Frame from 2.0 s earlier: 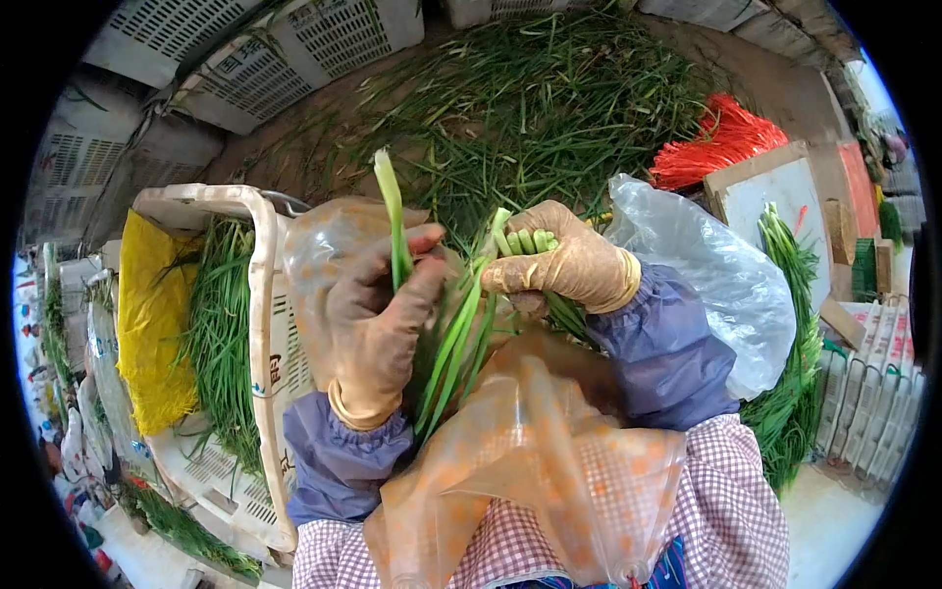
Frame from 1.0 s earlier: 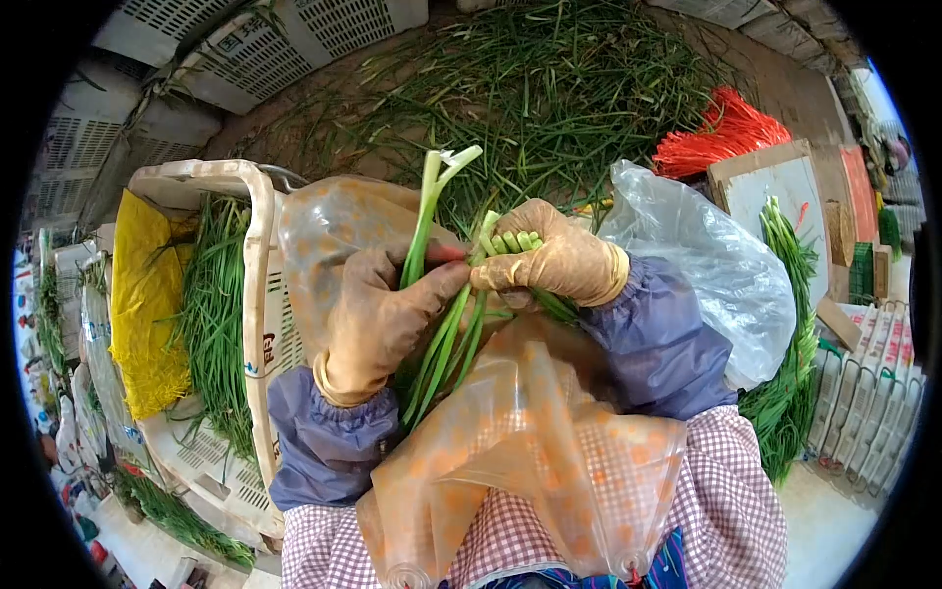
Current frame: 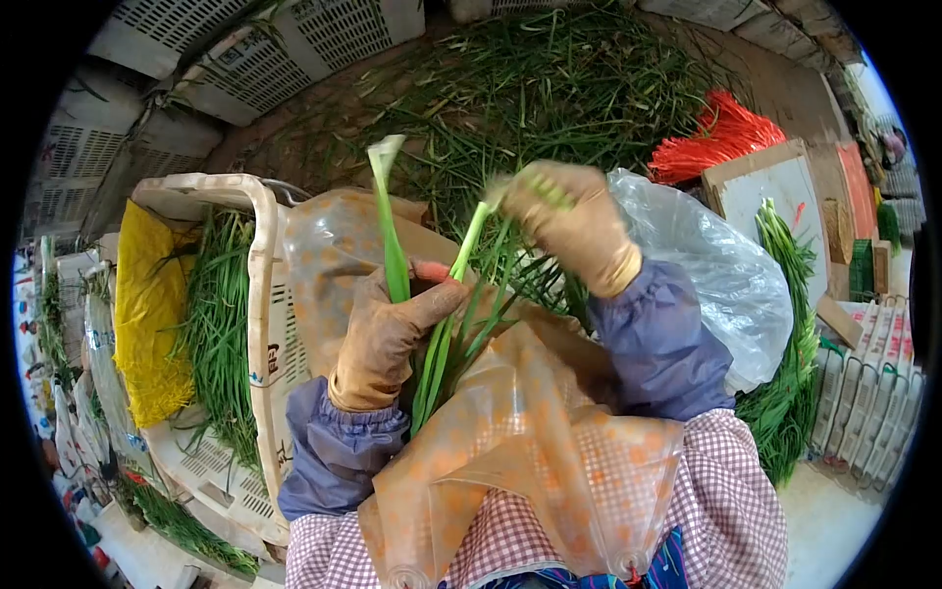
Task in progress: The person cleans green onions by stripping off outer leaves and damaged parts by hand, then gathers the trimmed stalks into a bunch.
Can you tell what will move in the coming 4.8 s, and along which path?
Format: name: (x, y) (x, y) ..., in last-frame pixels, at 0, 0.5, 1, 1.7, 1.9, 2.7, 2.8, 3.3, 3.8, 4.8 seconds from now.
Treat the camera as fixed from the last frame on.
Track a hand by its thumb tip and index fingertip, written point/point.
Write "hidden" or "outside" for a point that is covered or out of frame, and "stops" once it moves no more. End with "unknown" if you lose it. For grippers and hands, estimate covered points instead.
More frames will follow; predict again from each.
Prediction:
bunch of trimmed green onions: (542, 250) (529, 227) (511, 262) (607, 275) (601, 264) (756, 164) (761, 178) (705, 236) (621, 258) (868, 307)
left hand: (456, 287)/(446, 276) (438, 263)/(441, 253) (461, 277)/(492, 287) (481, 278)/(513, 313) (475, 274)/(505, 309) (422, 141)/(404, 121) (470, 167)/(428, 129) (748, 257)/(718, 58) (685, 285)/(684, 252) (604, 9)/(601, 14)
right hand: (511, 194)/(510, 195) (499, 173)/(495, 174) (450, 193)/(431, 193) (628, 245)/(532, 186) (606, 213)/(532, 178) (858, 135)/(832, 132) (865, 150)/(836, 143) (778, 113)/(753, 98) unknown

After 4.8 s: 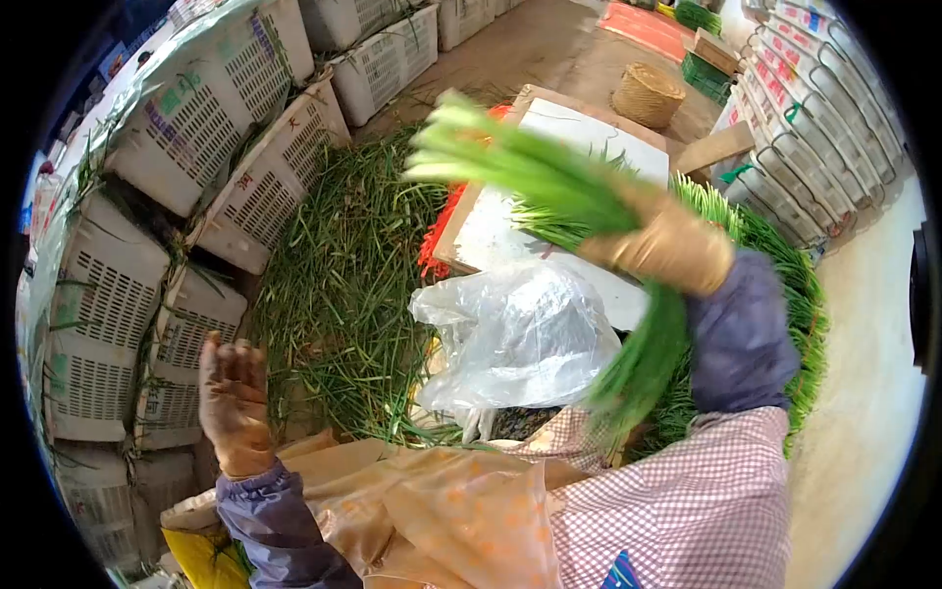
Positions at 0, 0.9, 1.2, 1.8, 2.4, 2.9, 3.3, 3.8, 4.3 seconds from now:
handful of untrimmed green onions: hidden hidden hidden (272, 545) (254, 555) outside outside outside (164, 439)
left hand: (208, 350)/(217, 340) (277, 579)/(279, 564) (241, 580)/(233, 578) (274, 531)/(244, 526) (260, 553)/(246, 554) (244, 584)/(230, 582) outside/(240, 588) (301, 573)/(289, 564) outside
right hand: (580, 260)/(553, 188) (450, 205)/(420, 179) (241, 457)/(226, 442) (277, 475)/(265, 471) (234, 471)/(231, 466) (232, 574)/(211, 546) outside outside (91, 383)/(88, 370)

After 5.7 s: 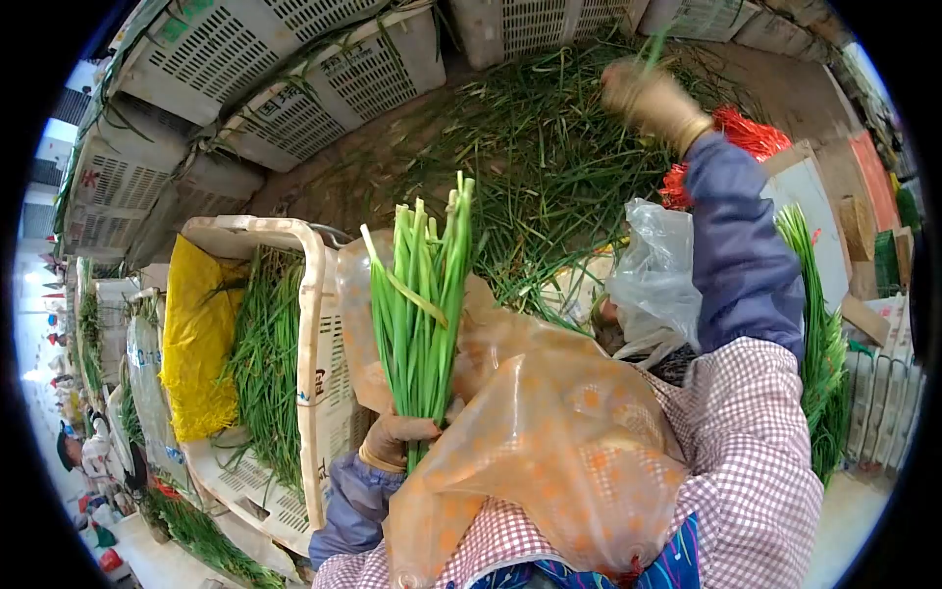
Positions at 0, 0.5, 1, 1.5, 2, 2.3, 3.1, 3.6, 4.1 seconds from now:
handful of untrimmed green onions: (419, 331) (419, 334) (415, 333) (416, 336) (413, 336) (400, 339) (391, 337) (380, 342) (382, 343)
second bunch of trimmed green onions: hidden hidden hidden hidden hidden (521, 241) (519, 238) (552, 146) (530, 261)
left hand: (433, 435)/(449, 395) (449, 423)/(451, 378) (427, 432)/(435, 385) (439, 433)/(439, 391) (436, 430)/(439, 398) (419, 436)/(426, 396) (397, 426)/(420, 355) (386, 425)/(415, 355) (396, 425)/(414, 357)
right hand: (623, 76)/(620, 59) (459, 327)/(471, 318) (615, 177)/(628, 151) (479, 239)/(473, 212) (557, 183)/(544, 169) (584, 153)/(564, 166) (476, 161)/(465, 167) (591, 106)/(592, 97) (503, 197)/(496, 207)

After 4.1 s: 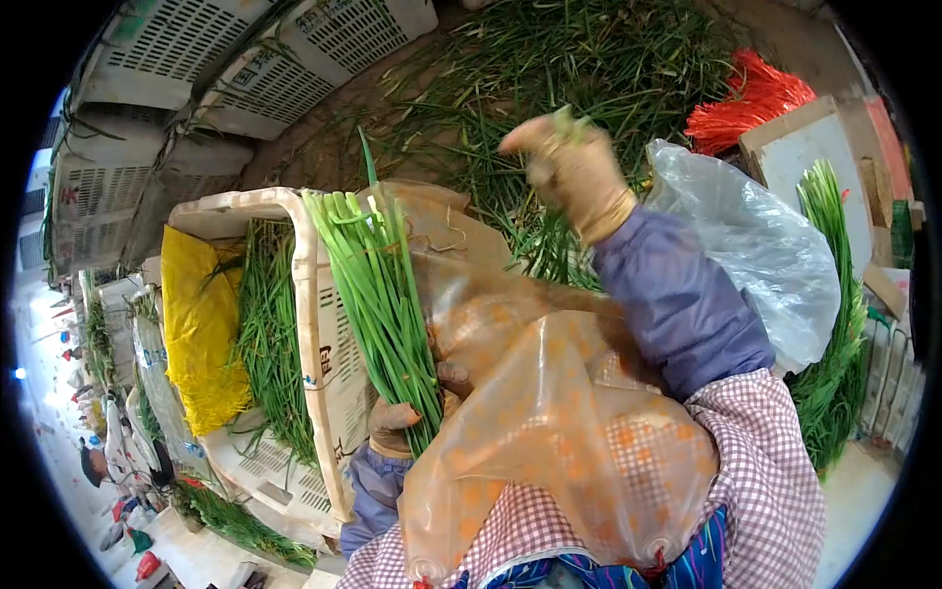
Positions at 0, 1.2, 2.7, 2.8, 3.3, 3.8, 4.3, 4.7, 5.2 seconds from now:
handful of untrimmed green onions: (386, 321) (405, 305) (419, 306) (422, 306) (436, 302) (449, 305) (449, 304) (442, 303) (440, 291)
second bunch of trimmed green onions: (556, 214) (527, 236) (603, 103) (570, 163) (608, 134) (580, 234) (618, 144) (646, 182) (551, 215)
left hand: (409, 415)/(425, 332) (437, 421)/(453, 348) (438, 424)/(452, 365) (441, 423)/(460, 361) (478, 416)/(473, 360) (485, 399)/(476, 362) (483, 402)/(476, 368) (475, 411)/(467, 359) (463, 402)/(467, 343)
right hand: (519, 138)/(511, 150) (445, 203)/(438, 169) (563, 69)/(565, 59) (525, 122)/(531, 97) (679, 39)/(653, 44) (515, 201)/(514, 170) (567, 122)/(560, 120) (669, 75)/(675, 68) (509, 141)/(500, 162)

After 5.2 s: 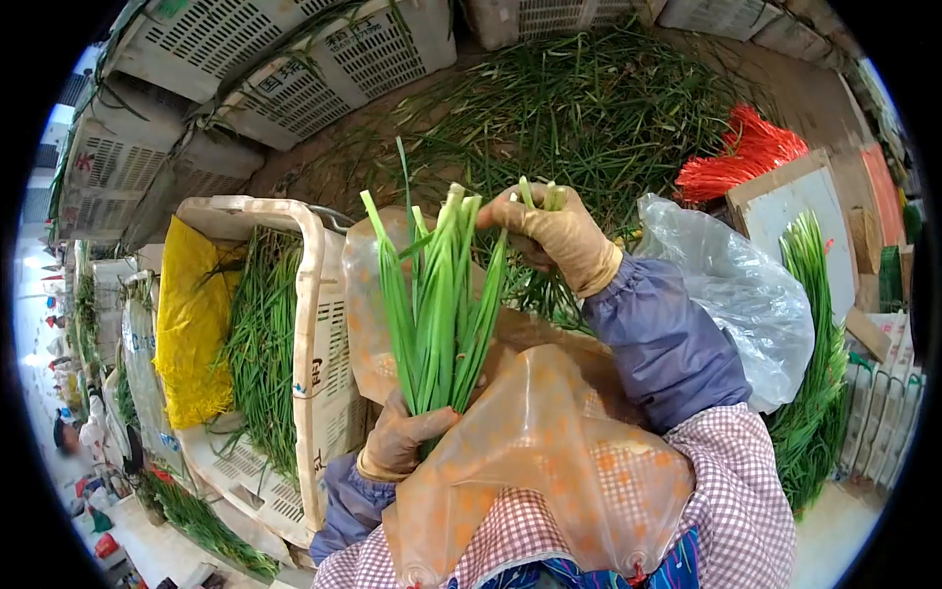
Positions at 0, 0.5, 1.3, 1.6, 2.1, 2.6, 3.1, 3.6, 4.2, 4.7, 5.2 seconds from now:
handful of untrimmed green onions: (439, 317) (438, 311) (442, 312) (446, 310) (458, 309) (438, 305) (453, 318) (458, 316) (453, 332) (453, 334) (452, 343)
second bunch of trimmed green onions: (545, 258) (546, 239) (536, 256) (534, 260) (624, 222) (587, 268) (619, 168) (555, 283) (548, 298) (543, 301) (522, 311)
left hand: (451, 419)/(458, 366) (461, 419)/(461, 356) (464, 414)/(457, 351) (463, 415)/(458, 354) (475, 406)/(455, 352) (450, 400)/(444, 352) (465, 405)/(446, 364) (467, 405)/(449, 356) (448, 396)/(446, 355) (436, 388)/(431, 360) (466, 376)/(441, 311)
right hand: (515, 189)/(504, 206) (516, 170)/(507, 181) (489, 221)/(486, 206) (479, 235)/(484, 233) (581, 143)/(582, 142) (543, 208)/(536, 211) (536, 167)/(530, 150) (511, 234)/(508, 242) (595, 230)/(534, 249) (542, 239)/(531, 260) (497, 245)/(491, 246)

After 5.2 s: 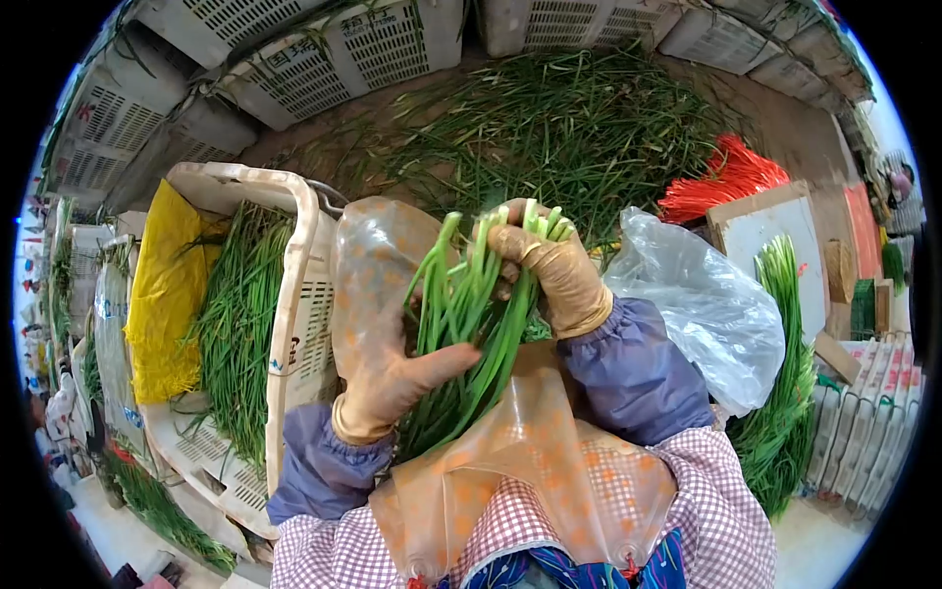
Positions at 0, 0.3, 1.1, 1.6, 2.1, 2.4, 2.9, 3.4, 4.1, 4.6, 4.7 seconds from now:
handful of untrimmed green onions: (449, 317) (440, 328) (416, 291) (432, 292) (420, 295) (428, 300) (427, 300) (396, 287) (459, 237) (378, 141) (459, 130)
second bunch of trimmed green onions: (523, 287) (529, 285) (609, 222) (539, 256) (537, 257) (524, 262) (511, 269) (589, 238) (528, 242) (755, 228) (756, 242)
left hand: (462, 349)/(439, 286) (462, 277)/(444, 241) (412, 231)/(425, 215) (438, 232)/(441, 206) (421, 228)/(426, 214) (458, 225)/(454, 227) (444, 208)/(442, 216) (387, 186)/(388, 192) (470, 224)/(467, 208) (382, 112)/(382, 108) (441, 98)/(415, 60)
right hand: (506, 222)/(498, 224) (507, 234)/(504, 231) (550, 176)/(547, 156) (473, 194)/(467, 184) (493, 194)/(495, 182) (470, 204)/(474, 201) (459, 216)/(462, 202) (656, 141)/(654, 133) (467, 154)/(473, 161) (785, 145)/(781, 141) (797, 176)/(786, 168)

